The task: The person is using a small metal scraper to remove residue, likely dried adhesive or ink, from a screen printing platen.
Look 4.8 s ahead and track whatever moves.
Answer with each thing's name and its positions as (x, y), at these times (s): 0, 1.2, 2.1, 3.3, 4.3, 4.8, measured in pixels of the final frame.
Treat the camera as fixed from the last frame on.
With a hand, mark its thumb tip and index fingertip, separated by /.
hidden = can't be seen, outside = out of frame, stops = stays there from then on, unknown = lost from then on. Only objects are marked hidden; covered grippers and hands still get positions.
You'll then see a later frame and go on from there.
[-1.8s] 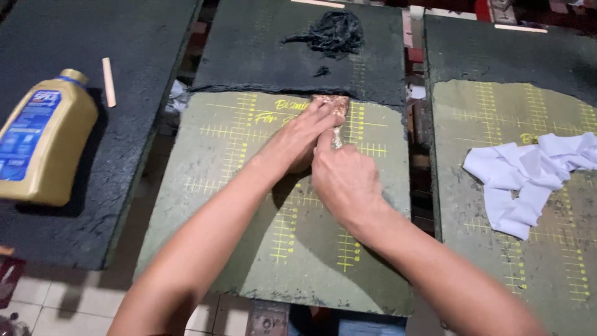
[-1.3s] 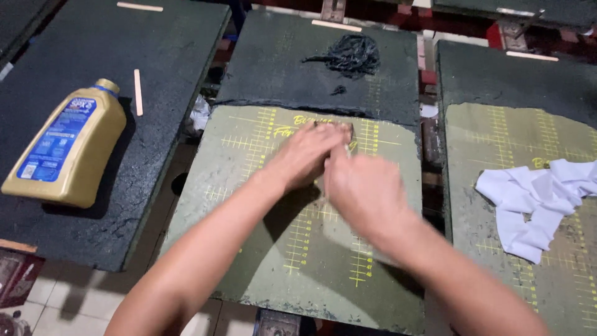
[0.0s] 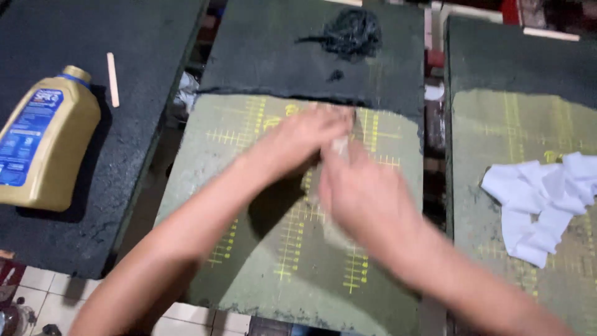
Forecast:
rusty metal scraper: (340, 146) (305, 137) (280, 127) (253, 124) (232, 126) (211, 132)
left hand: (328, 145)/(352, 129) (296, 143)/(320, 131) (277, 133)/(290, 119) (261, 119)/(275, 102) (237, 132)/(247, 114) (212, 135)/(223, 123)
right hand: (325, 167)/(328, 142) (273, 188)/(288, 187) (249, 175)/(263, 174) (224, 176)/(235, 174) (199, 178)/(215, 173) (177, 179)/(193, 176)

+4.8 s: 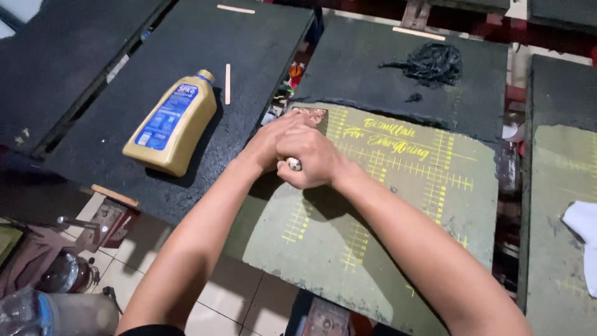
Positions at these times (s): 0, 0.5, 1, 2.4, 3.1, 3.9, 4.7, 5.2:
rusty metal scraper: (304, 131) (303, 121) (295, 127) (283, 116) (315, 123) (364, 139) (365, 140) (389, 149)
left hand: (302, 134)/(311, 126) (301, 135)/(309, 117) (293, 124)/(307, 114) (281, 129)/(289, 103) (312, 137)/(323, 119) (358, 139)/(372, 131) (382, 141)/(395, 123) (387, 142)/(401, 132)
right hand: (275, 163)/(286, 163) (276, 148)/(288, 152) (263, 154)/(276, 155) (246, 152)/(260, 151) (282, 147)/(293, 149) (339, 168)/(350, 170) (338, 160)/(348, 162) (366, 180)/(372, 180)

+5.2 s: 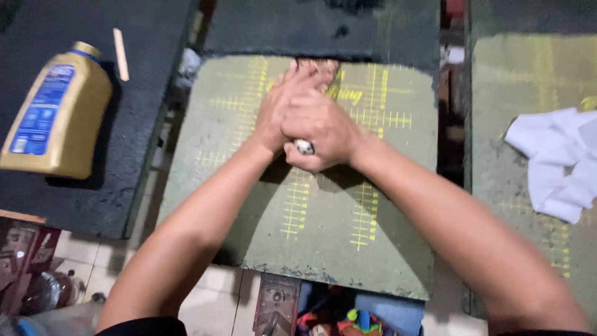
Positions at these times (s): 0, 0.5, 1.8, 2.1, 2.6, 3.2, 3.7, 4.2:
rusty metal scraper: (311, 98) (307, 71) (366, 94) (367, 101) (388, 94) (389, 101) (403, 111) (410, 104)
left hand: (311, 90)/(328, 74) (312, 77)/(316, 78) (369, 92)/(376, 81) (366, 100)/(380, 85) (386, 96)/(397, 86) (399, 100)/(403, 79) (401, 111)/(413, 99) (410, 105)/(412, 101)
right hand: (284, 140)/(293, 138) (290, 93)/(303, 94) (337, 127)/(340, 129) (340, 155)/(349, 143) (365, 125)/(373, 127) (362, 149)/(373, 142) (382, 154)/(391, 150) (396, 136)/(399, 141)

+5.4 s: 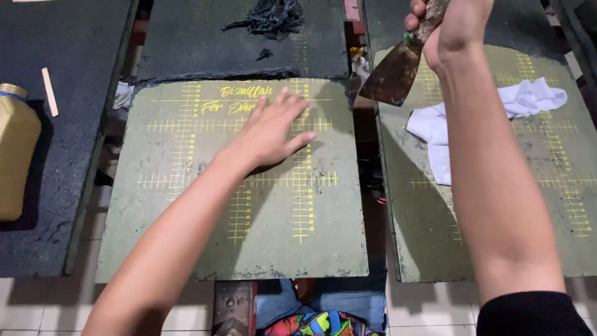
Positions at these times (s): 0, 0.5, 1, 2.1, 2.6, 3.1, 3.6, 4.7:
rusty metal scraper: (409, 45) (348, 37) (340, 44) hidden hidden (359, 54) (356, 161) (310, 104)
left hand: (316, 136)/(312, 100) (320, 84)/(311, 66) (332, 77)/(318, 84) (338, 94)/(319, 96) (331, 74)/(314, 81) (322, 55)/(327, 70) (270, 163)/(273, 143) (269, 173)/(272, 139)

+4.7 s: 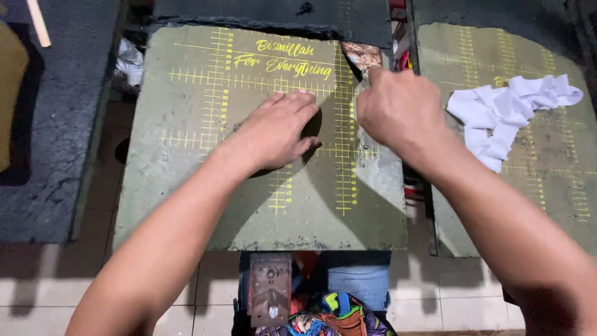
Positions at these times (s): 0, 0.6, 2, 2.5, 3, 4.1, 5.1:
rusty metal scraper: (371, 71) (351, 51) (338, 44) (357, 66) (324, 68) (338, 110) (343, 105)
left hand: (312, 143)/(316, 107) (318, 140)/(319, 103) (321, 138)/(316, 104) (320, 140)/(317, 108) (302, 103)/(303, 88) (278, 47)/(285, 32) outside
right hand: (367, 95)/(370, 87) (359, 57)/(366, 68) (348, 48)/(353, 60) (375, 79)/(364, 69) (325, 87)/(328, 85) (348, 134)/(348, 109) (359, 134)/(354, 106)

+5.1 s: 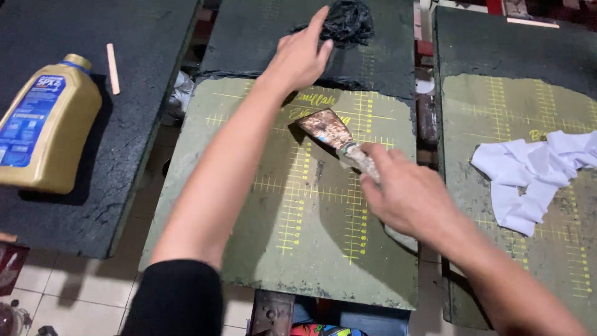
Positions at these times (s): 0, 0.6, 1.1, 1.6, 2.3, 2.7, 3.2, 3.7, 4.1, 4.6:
rusty metal scraper: (349, 150) (282, 131) (223, 127) (275, 142) (297, 153) (295, 143) (296, 141) (306, 150) (307, 150) (374, 144)
left hand: (329, 42)/(325, 7) (278, 146)/(276, 93) (223, 145)/(221, 99) (157, 281)/(172, 296) (297, 221)/(299, 176) (286, 193)/(292, 165) (291, 186)/(293, 159) (295, 186)/(294, 163) (295, 178)/(296, 159) (297, 179)/(297, 154)
right hand: (362, 180)/(362, 151) (276, 140)/(285, 122) (237, 168)/(226, 145) (303, 178)/(288, 145) (314, 197)/(312, 166) (317, 187)/(317, 166) (321, 186)/(315, 157) (317, 189)/(309, 160) (321, 190)/(309, 163) (363, 161)/(372, 142)

